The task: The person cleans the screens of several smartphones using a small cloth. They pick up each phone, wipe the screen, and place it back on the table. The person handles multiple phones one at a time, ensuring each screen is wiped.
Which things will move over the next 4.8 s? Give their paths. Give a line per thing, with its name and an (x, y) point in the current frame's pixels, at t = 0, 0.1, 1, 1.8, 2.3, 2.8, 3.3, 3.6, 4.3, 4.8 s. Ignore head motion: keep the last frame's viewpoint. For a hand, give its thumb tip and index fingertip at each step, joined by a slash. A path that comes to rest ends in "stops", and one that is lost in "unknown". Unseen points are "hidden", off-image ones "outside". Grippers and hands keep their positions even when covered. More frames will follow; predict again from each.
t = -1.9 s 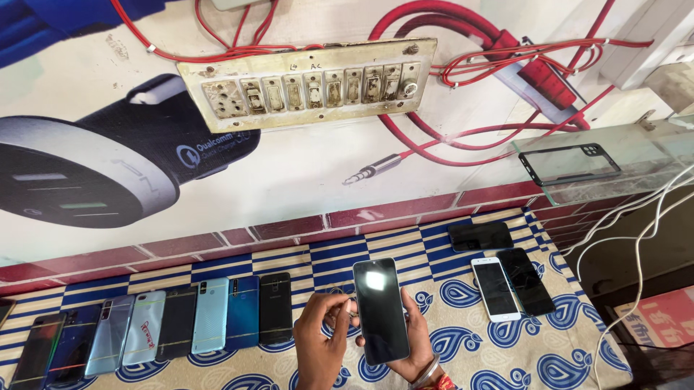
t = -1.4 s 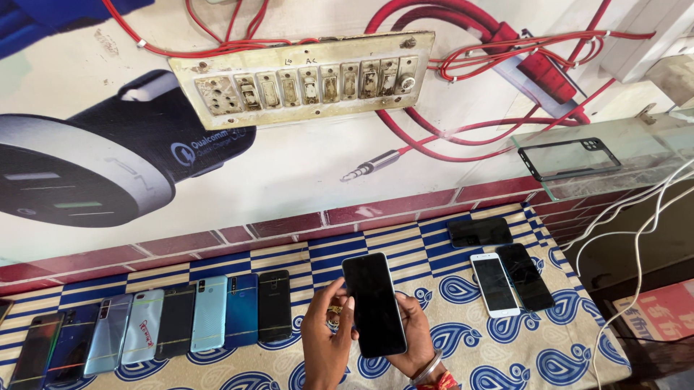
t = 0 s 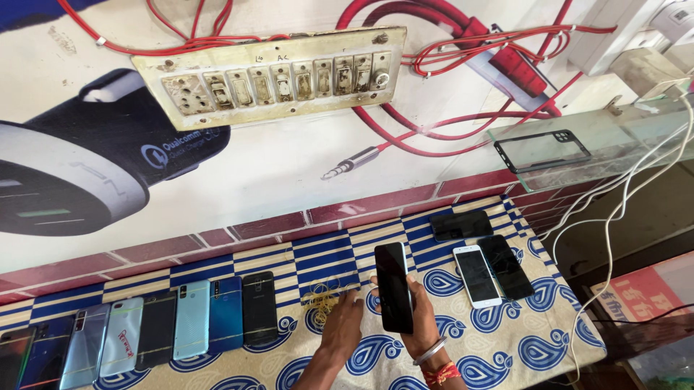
light blue smartphone with black screen: (394, 288) (393, 288) (385, 293) (379, 295) (377, 296) (375, 297) (373, 299) (371, 300) (368, 304) (367, 305)
left hand: (347, 323)/(357, 309) (349, 317)/(358, 300) (358, 303)/(362, 302) (348, 301)/(343, 292) (333, 304)/(334, 294) (330, 302)/(336, 298) (334, 305)/(338, 296) (336, 306)/(338, 299) (332, 309)/(331, 299) (339, 309)/(335, 298)
right hand: (411, 276)/(383, 269) (410, 276)/(383, 269) (400, 280)/(373, 279) (396, 279)/(365, 278) (395, 279)/(365, 277) (392, 279)/(360, 276) (391, 284)/(358, 281) (388, 286)/(357, 286) (385, 288)/(351, 290) (384, 286)/(351, 289)

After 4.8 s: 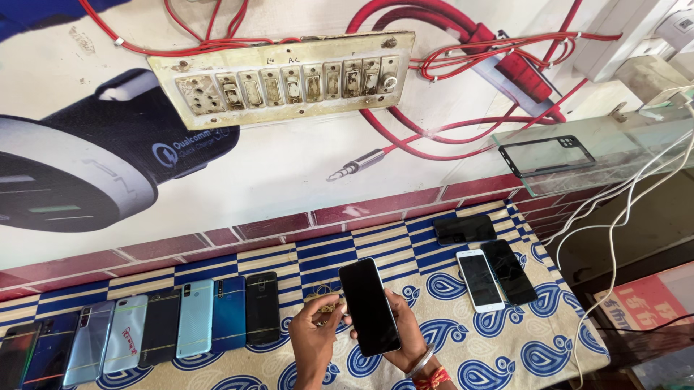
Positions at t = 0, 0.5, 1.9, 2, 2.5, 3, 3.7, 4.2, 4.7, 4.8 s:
left hand: (342, 310)/(338, 299) (349, 307)/(346, 294) (334, 299)/(342, 284) (336, 298)/(343, 287) (331, 296)/(344, 296) (336, 306)/(330, 292) (336, 305)/(332, 298) (335, 300)/(340, 312) (323, 304)/(329, 289) (328, 305)/(329, 284)
right hand: (387, 288)/(355, 291) (394, 285)/(359, 290) (404, 281)/(355, 290) stops

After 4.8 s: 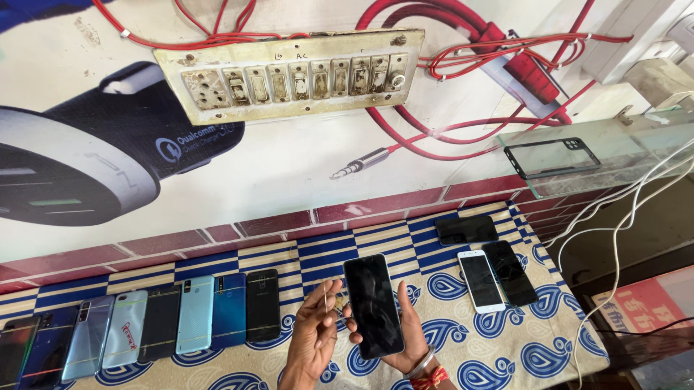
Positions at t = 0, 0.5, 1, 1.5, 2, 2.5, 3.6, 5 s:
light blue smartphone with black screen: (374, 307) (378, 305) (379, 305) (378, 305) (376, 306) (378, 305) (371, 311) (358, 330)
thin yellow rubber band: (325, 300) (329, 294) (327, 288) (331, 279) (355, 270) (360, 270) (364, 275) (359, 289)
left hand: (330, 304)/(331, 282) (331, 290)/(341, 278) (327, 285)/(332, 272) (338, 282)/(334, 266) (366, 289)/(358, 250) (368, 286)/(367, 257) (374, 294)/(371, 260) (379, 312)/(367, 294)
right hand: (404, 281)/(351, 289) (408, 279)/(356, 287) (411, 280)/(357, 283) (412, 280)/(355, 281) (408, 280)/(356, 284) (407, 280)/(358, 287) (391, 284)/(352, 295) (376, 298)/(335, 328)

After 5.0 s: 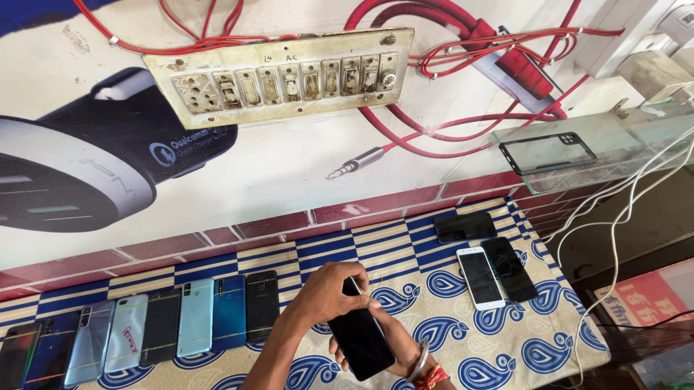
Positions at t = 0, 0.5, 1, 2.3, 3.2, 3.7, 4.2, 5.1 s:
light blue smartphone with black screen: (357, 329) (360, 330) (364, 315) (359, 300) (344, 322) (344, 321) (341, 322) (352, 306)
thin yellow rubber band: (357, 288) (366, 293) (363, 286) (352, 289) hidden hidden hidden (344, 299)
left hand: (377, 311)/(365, 293) (373, 308)/(369, 294) (361, 287)/(365, 310) (361, 290)/(341, 279) (341, 305)/(339, 299) (339, 301)/(336, 295) (335, 295)/(332, 295) (347, 308)/(337, 289)
right hand: (374, 297)/(334, 328) (372, 294)/(337, 324) (383, 285)/(358, 313) (351, 321)/(352, 300) (358, 344)/(345, 300) (355, 341)/(344, 300) (353, 344)/(341, 301) (349, 327)/(355, 285)

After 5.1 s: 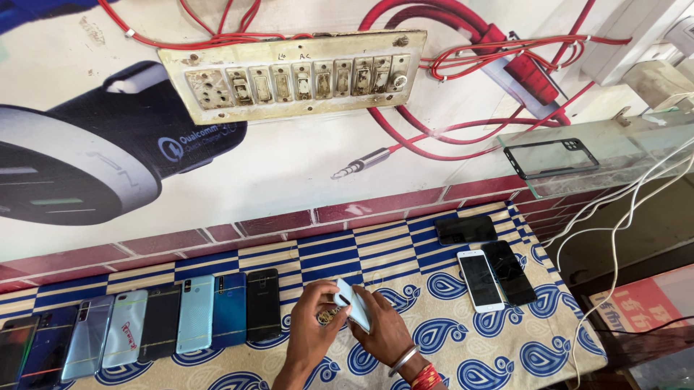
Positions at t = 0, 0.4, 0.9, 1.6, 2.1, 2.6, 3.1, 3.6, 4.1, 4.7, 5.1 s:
light blue smartphone with black screen: (354, 305) (355, 306) (355, 306) (357, 303) (358, 303) (358, 304) (356, 301) (366, 319) stops
thin yellow rubber band: (346, 299) (347, 296) (347, 294) (352, 292) (353, 291) (354, 289) (355, 288) (359, 289) stops
left hand: (350, 307)/(339, 289) (349, 306)/(347, 289) (352, 308)/(348, 288) (352, 309)/(350, 275) (352, 302)/(356, 291) (350, 300)/(354, 285) (338, 297)/(341, 268) (338, 306)/(342, 277) (342, 303)/(348, 283) (340, 296)/(348, 283) (334, 294)/(342, 281)
right hand: (350, 327)/(357, 285) (347, 327)/(356, 288) (344, 327)/(350, 286) (347, 319)/(349, 293) (344, 319)/(352, 305) (343, 320)/(352, 307) (353, 301)/(345, 300) (383, 287)/(341, 304) (384, 291)/(348, 304) (385, 292)/(353, 300) (386, 291)/(344, 305)

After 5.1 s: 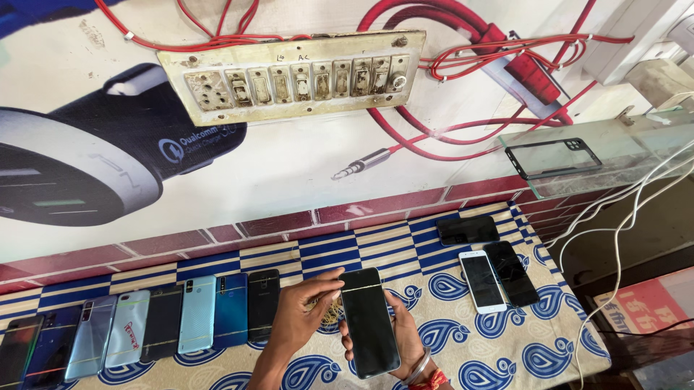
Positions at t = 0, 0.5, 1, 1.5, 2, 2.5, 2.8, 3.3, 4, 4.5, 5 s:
light blue smartphone with black screen: (370, 323) (369, 326) (371, 325) (373, 318) (371, 333) (387, 312) (380, 307) (377, 293) (387, 300) (395, 318) (379, 317)
thin yellow rubber band: (362, 288) (363, 293) (366, 292) (369, 286) (366, 304) (389, 284) (378, 280) (363, 269) (364, 314) (389, 335) (376, 344)
thin yellow rubber band: hidden hidden hidden hidden hidden hidden hidden hidden (340, 305) (341, 294) (346, 291)
left hand: (335, 295)/(343, 282) (338, 297)/(342, 277) (342, 298)/(347, 278) (317, 306)/(322, 294) (335, 323)/(343, 315) (389, 330)/(390, 307) (402, 330)/(399, 309) (386, 323)/(385, 323) (346, 307)/(346, 305) (338, 295)/(337, 299) (353, 297)/(348, 282)
right hand: (386, 292)/(345, 306) (386, 291)/(342, 304) (390, 288)/(346, 308) (390, 283)/(352, 298) (367, 333)/(360, 325) (386, 310)/(384, 300) (378, 318)/(381, 293) (380, 310)/(389, 285) (397, 288)/(399, 285) (403, 284)/(390, 287) (382, 297)/(363, 293)

